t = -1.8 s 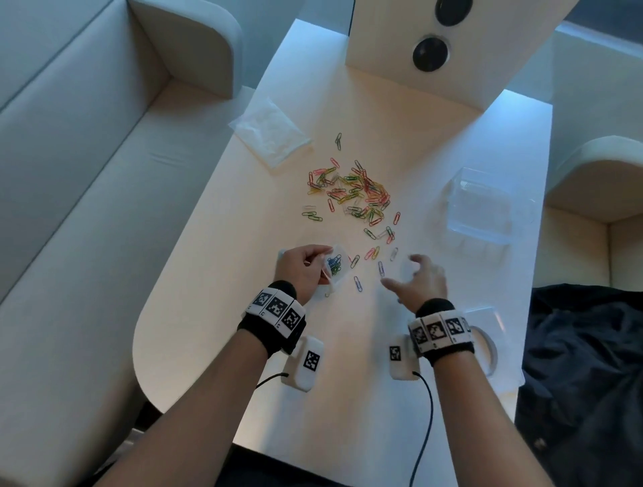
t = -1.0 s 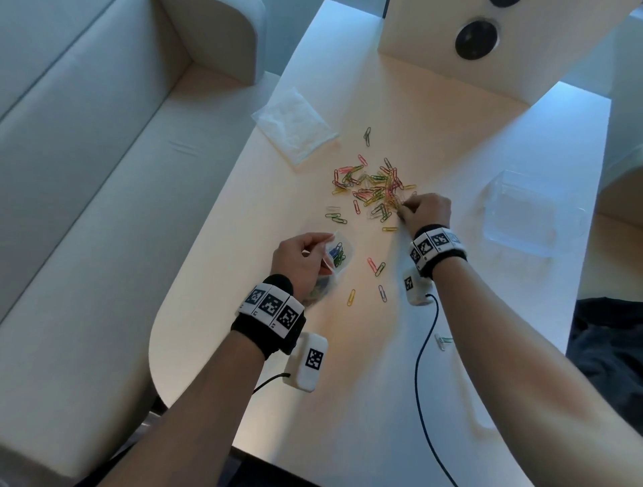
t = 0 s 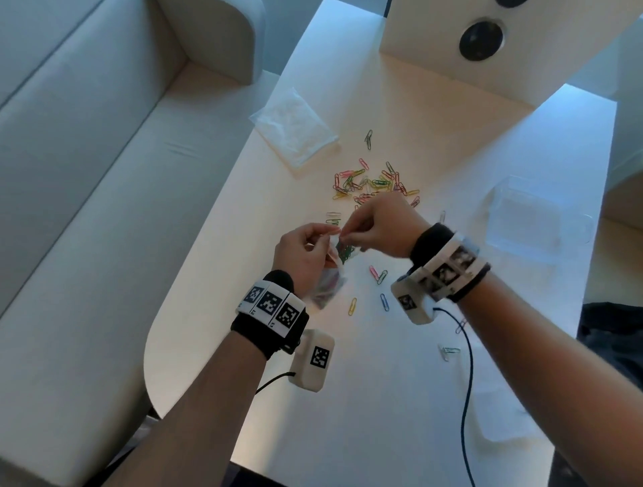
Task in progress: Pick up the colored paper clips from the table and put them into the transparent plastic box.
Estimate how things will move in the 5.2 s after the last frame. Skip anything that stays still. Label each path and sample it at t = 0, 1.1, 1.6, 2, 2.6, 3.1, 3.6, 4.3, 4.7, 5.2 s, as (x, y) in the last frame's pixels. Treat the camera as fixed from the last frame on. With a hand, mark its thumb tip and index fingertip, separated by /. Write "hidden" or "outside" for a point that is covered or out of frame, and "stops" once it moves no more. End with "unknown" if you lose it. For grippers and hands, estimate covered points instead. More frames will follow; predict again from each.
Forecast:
small clear zip bag of paper clips: (333, 271) (314, 261) (322, 263) (331, 271) (330, 268) (313, 265) (310, 263) (335, 276) (336, 281) (316, 276)
pile of colored paper clips: (374, 185) (380, 197) (391, 210) (391, 210) (391, 210) (391, 210) (382, 218) stops
left hand: (324, 236)/(339, 231) (299, 250)/(311, 242) (309, 252)/(319, 242) (325, 254)/(331, 248) (324, 253)/(333, 245) (304, 239)/(316, 230) (302, 239)/(312, 228) (330, 259)/(340, 249) (330, 260)/(339, 251) (303, 251)/(314, 240)
right hand: (343, 236)/(343, 237) (366, 196)/(364, 195) (392, 215)/(388, 210) (341, 264)/(336, 254) (341, 256)/(328, 254) (372, 187)/(368, 178) (400, 217)/(390, 205) (360, 256)/(355, 245) (344, 271)/(333, 264) (407, 221)/(423, 205)

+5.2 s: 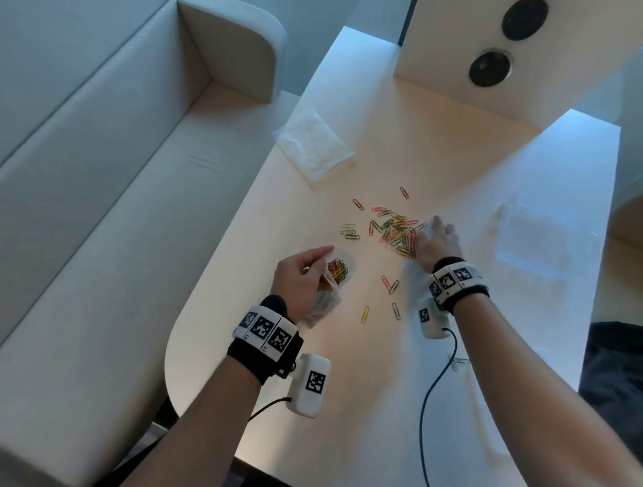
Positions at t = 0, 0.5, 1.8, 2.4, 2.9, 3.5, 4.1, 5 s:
small clear zip bag of paper clips: (333, 282) (338, 290) (309, 294) (294, 283) (325, 301) (319, 304) (294, 299) (315, 310)
pile of colored paper clips: (396, 231) (391, 247) (392, 249) (390, 282) (394, 269) (402, 267) (402, 267) (402, 291)
left hand: (322, 259)/(332, 248) (327, 273)/(335, 262) (287, 268)/(305, 261) (281, 268)/(296, 259) (314, 287)/(328, 281) (310, 286)/(324, 280) (277, 277)/(293, 266) (302, 294)/(318, 285)
right hand: (418, 234)/(434, 219) (406, 244)/(400, 240) (398, 201)/(401, 191) (379, 249)/(369, 222) (408, 261)/(409, 250) (332, 294)/(319, 288) (327, 267)/(325, 237) (390, 289)/(386, 288)

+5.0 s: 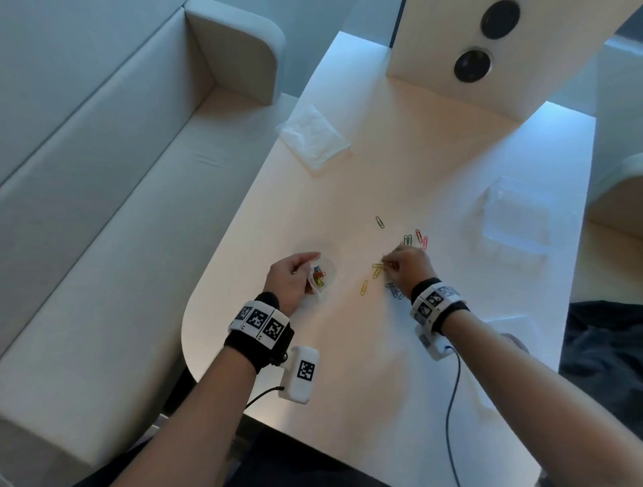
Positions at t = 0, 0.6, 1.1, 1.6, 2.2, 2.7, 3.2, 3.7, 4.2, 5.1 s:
small clear zip bag of paper clips: (318, 278) (344, 279) (339, 278) (348, 278) (355, 285) (360, 290) (352, 287) (329, 287) (343, 284) (314, 289)
pile of colored paper clips: (397, 263) (413, 246) (391, 281) (390, 267) (400, 277) (400, 277) (400, 277) (369, 280) (380, 286) (360, 285)
left hand: (307, 264)/(320, 255) (333, 264)/(345, 258) (326, 261)/(338, 253) (335, 264)/(346, 255) (347, 272)/(358, 264) (352, 275)/(360, 270) (340, 274)/(350, 266) (319, 270)/(331, 261) (332, 273)/(344, 264) (302, 271)/(311, 261)
right hand: (386, 264)/(382, 263) (350, 263)/(344, 260) (377, 245)/(371, 225) (380, 286)/(392, 260) (409, 266)/(408, 259) (378, 284)/(353, 280) (395, 275)/(428, 262) (386, 291)/(374, 283) (391, 271)/(385, 266) (365, 271)/(375, 248)

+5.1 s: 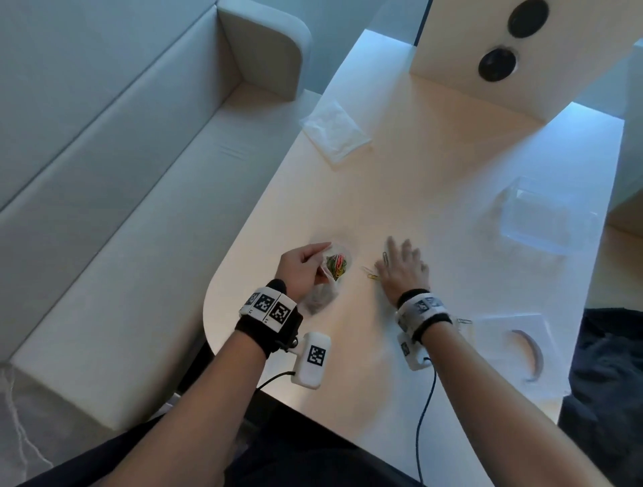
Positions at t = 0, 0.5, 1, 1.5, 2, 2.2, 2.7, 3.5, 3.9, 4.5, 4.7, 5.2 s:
small clear zip bag of paper clips: (331, 274) (340, 286) (351, 291) (356, 296) (338, 292) (333, 296) (351, 301) (376, 308) (373, 306) (370, 315) stops
pile of colored paper clips: (375, 273) (395, 286) (416, 293) (416, 293) (411, 297) (410, 298) (406, 301) hidden hidden (391, 316) (398, 317) hidden
left hand: (321, 256)/(329, 247) (330, 272)/(338, 264) (343, 280)/(350, 272) (353, 281)/(360, 275) (332, 275)/(338, 266) (330, 277)/(334, 269) (347, 287)/(351, 278) (372, 295)/(378, 289) (360, 294)/(370, 285) (360, 302)/(369, 293) (361, 302)/(370, 293) (369, 300)/(375, 293)
right hand: (380, 262)/(391, 241) (417, 321)/(396, 297) (418, 277)/(423, 274) (360, 292)/(356, 285) (378, 297)/(377, 270) (402, 293)/(402, 268) (426, 336)/(416, 327) (389, 304)/(376, 299) (390, 307)/(395, 282) (405, 305)/(400, 307) (403, 300)/(403, 298) (377, 311)/(375, 307)

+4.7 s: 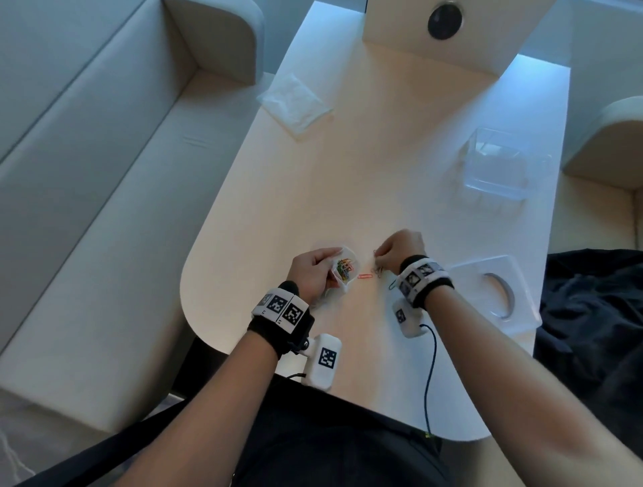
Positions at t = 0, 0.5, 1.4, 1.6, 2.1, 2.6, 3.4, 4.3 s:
small clear zip bag of paper clips: (344, 271) (344, 271) (333, 273) (332, 272) (335, 270) (328, 272) (324, 276) (324, 276)
pile of colored paper clips: (374, 274) hidden hidden hidden (377, 280) (377, 284) (379, 291) hidden
left hand: (333, 260)/(341, 251) (341, 258)/(348, 251) (326, 256)/(330, 246) (324, 257)/(328, 245) (324, 258)/(332, 250) (319, 258)/(325, 248) stops
right hand: (377, 258)/(377, 256) (349, 265)/(347, 262) (372, 298)/(367, 284) (377, 285)/(368, 284) (367, 253)/(368, 247) (377, 268)/(355, 252) (389, 289)/(383, 290) (386, 288)/(386, 291)

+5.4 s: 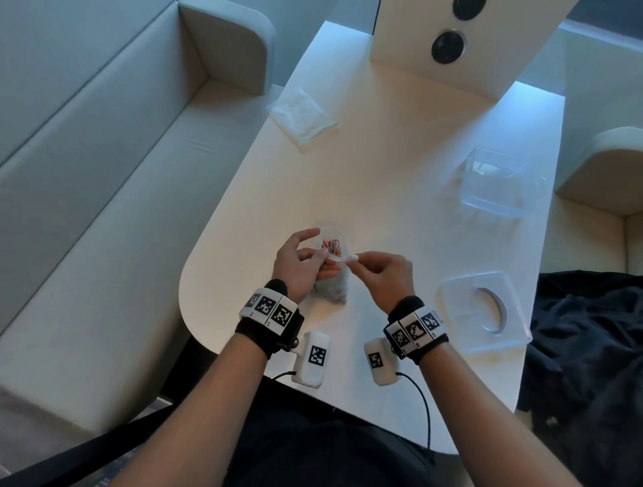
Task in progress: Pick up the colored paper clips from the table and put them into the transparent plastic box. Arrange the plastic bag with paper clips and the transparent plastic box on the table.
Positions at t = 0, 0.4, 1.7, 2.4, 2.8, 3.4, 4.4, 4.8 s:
small clear zip bag of paper clips: (334, 269) (339, 274) (305, 233) stops
stack of empty clear plastic bags: (300, 115) (300, 115) (300, 115) (402, 185) (389, 275) (379, 254) hidden hidden
transparent plastic box: (496, 184) (496, 184) (496, 184) (383, 228) (383, 251) (376, 253) (379, 260) (379, 260)
translucent box lid with curved handle: (484, 311) (484, 311) (484, 311) (484, 311) (484, 311) (484, 311) (391, 241) (385, 249)
left hand: (324, 249)/(320, 233) (358, 249)/(355, 245) (311, 158)/(316, 145) (371, 199)/(382, 192) (365, 277)/(367, 276) (367, 249)/(375, 225) (363, 232)/(358, 217) (352, 242)/(350, 228)
right hand: (349, 260)/(350, 260) (354, 250)/(357, 256) (512, 204)/(528, 198) (394, 259)/(393, 260) (395, 292)/(419, 257) (451, 270)/(483, 266) (425, 247)/(436, 237) (415, 259)/(424, 251)

